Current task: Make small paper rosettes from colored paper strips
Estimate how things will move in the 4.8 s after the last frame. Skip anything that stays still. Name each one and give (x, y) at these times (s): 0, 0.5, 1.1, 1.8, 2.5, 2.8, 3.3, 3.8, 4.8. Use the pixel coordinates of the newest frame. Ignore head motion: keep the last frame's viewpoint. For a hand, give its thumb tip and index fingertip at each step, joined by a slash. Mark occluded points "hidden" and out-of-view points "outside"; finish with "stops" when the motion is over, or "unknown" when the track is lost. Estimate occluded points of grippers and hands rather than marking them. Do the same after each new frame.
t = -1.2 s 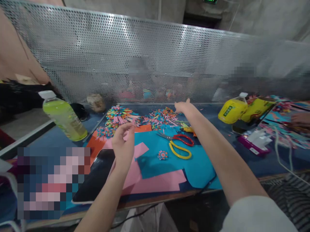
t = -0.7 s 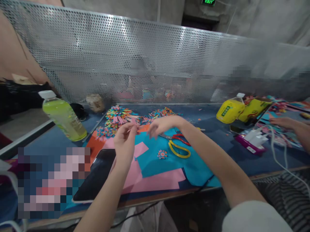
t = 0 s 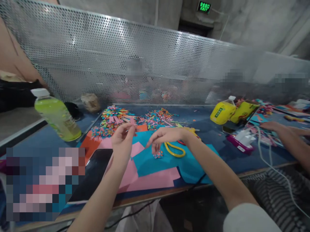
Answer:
pink paper strip: (135, 126) (150, 132) (142, 128) (148, 132) (150, 132) (147, 131) (148, 132) (146, 135) (158, 137)
left hand: (135, 126)/(134, 124) (149, 133)/(148, 132) (142, 129)/(141, 128) (146, 131)/(146, 130) (149, 134)/(148, 132) (147, 131)/(146, 130) (149, 134)/(148, 132) (145, 138)/(144, 138) (155, 141)/(154, 139)
right hand: (156, 142)/(148, 146) (151, 139)/(155, 133) (153, 135)/(147, 130) (156, 133)/(153, 131) (160, 135)/(154, 132) (164, 127)/(161, 126) (153, 135)/(151, 133) (157, 133)/(156, 134) (162, 139)/(156, 140)

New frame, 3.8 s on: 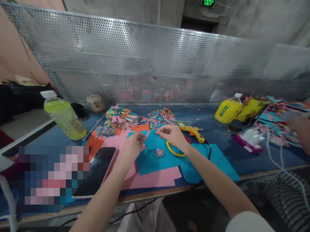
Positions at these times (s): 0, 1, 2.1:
pink paper strip: (147, 135) (158, 136) (164, 136)
left hand: (146, 138)/(145, 138) (155, 140)/(155, 138) (160, 141)/(162, 138)
right hand: (157, 133)/(157, 134) (162, 139)/(156, 139) (164, 145)/(159, 146)

